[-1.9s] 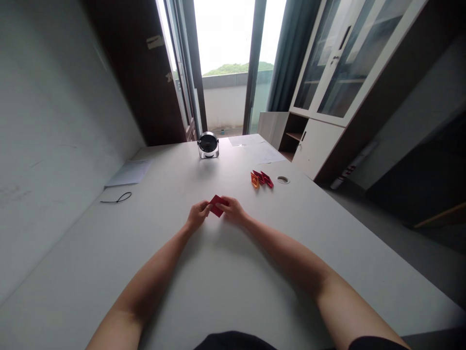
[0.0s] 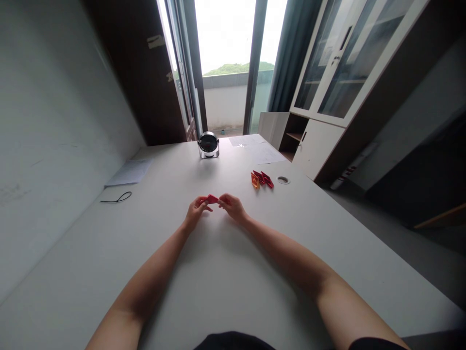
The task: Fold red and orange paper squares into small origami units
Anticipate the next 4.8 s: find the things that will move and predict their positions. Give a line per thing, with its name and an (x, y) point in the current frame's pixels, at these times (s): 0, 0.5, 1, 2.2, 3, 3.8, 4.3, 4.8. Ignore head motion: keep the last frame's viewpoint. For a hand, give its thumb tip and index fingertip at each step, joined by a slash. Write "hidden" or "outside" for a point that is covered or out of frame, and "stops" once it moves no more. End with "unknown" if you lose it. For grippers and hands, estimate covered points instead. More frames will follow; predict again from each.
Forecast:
red origami paper boat: (212, 199) (213, 201) (214, 205) (215, 206) (216, 205) (211, 202) (209, 203) (208, 208)
left hand: (208, 201)/(209, 200) (211, 204)/(209, 203) (212, 204)/(214, 205) (211, 205)/(211, 207) (214, 207)/(214, 208) (210, 203)/(210, 207) (209, 202)/(208, 206) (205, 199)/(203, 207)
right hand: (218, 201)/(219, 202) (218, 201)/(220, 200) (217, 203)/(216, 205) (219, 200)/(221, 206) (218, 203)/(223, 209) (216, 207)/(220, 213) stops

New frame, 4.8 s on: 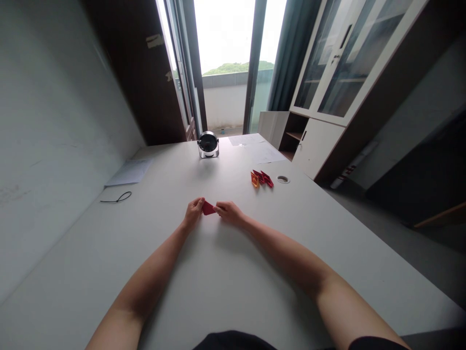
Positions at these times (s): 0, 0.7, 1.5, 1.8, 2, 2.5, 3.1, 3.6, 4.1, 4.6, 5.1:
left hand: (205, 199)/(203, 207) (211, 203)/(211, 205) (209, 202)/(208, 205) (208, 202)/(208, 205) (209, 202)/(208, 205) (209, 203)/(209, 206) (213, 208)/(212, 208) (212, 207)/(212, 207) (214, 208)/(215, 206) (213, 207)/(216, 202) (210, 205)/(213, 202)
right hand: (215, 209)/(221, 214) (216, 205)/(216, 208) (215, 205)/(213, 209) (215, 202)/(214, 206) (215, 203)/(213, 206) (214, 206)/(214, 208) (217, 209)/(213, 206) (216, 210)/(216, 210) (216, 204)/(219, 205) stops

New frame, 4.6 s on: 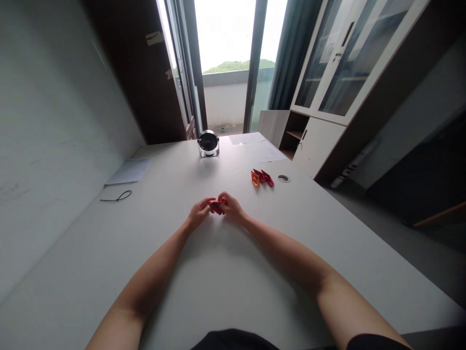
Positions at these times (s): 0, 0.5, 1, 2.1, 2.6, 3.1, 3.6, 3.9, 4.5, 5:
left hand: (214, 206)/(217, 201) (210, 204)/(213, 201) (212, 204)/(211, 196) (212, 204)/(212, 206) (211, 204)/(211, 206) (200, 196)/(200, 199) (199, 196)/(199, 198) (202, 198)/(202, 200) stops

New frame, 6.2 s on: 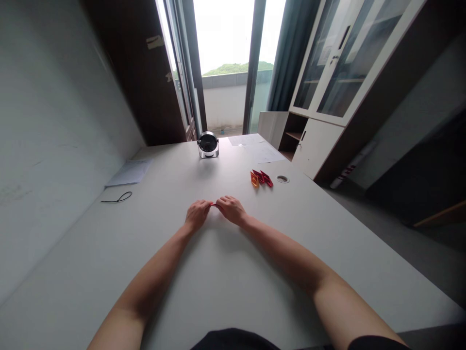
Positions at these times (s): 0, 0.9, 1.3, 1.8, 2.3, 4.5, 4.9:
left hand: (211, 206)/(214, 205) (211, 207)/(211, 212) (212, 207)/(210, 212) (213, 209)/(212, 212) (209, 205)/(210, 207) (204, 199)/(201, 210) (198, 196)/(197, 208)

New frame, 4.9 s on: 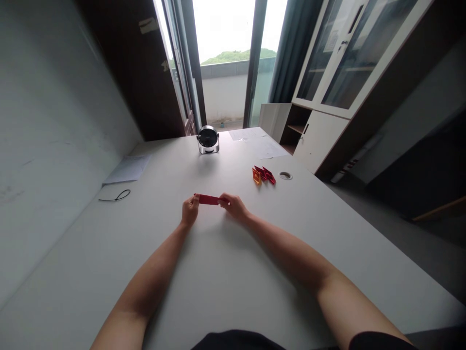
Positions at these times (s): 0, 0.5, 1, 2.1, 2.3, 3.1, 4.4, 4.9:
red origami paper boat: (209, 200) (248, 179) (248, 180) (251, 183) stops
left hand: (198, 195)/(197, 207) (199, 197)/(198, 208) (201, 198)/(200, 208) (211, 212)/(207, 197) (211, 212)/(207, 197) (210, 211)/(207, 198) stops
right hand: (220, 202)/(219, 204) (252, 181)/(250, 180) (250, 187)/(249, 181) (220, 211)/(221, 195) stops

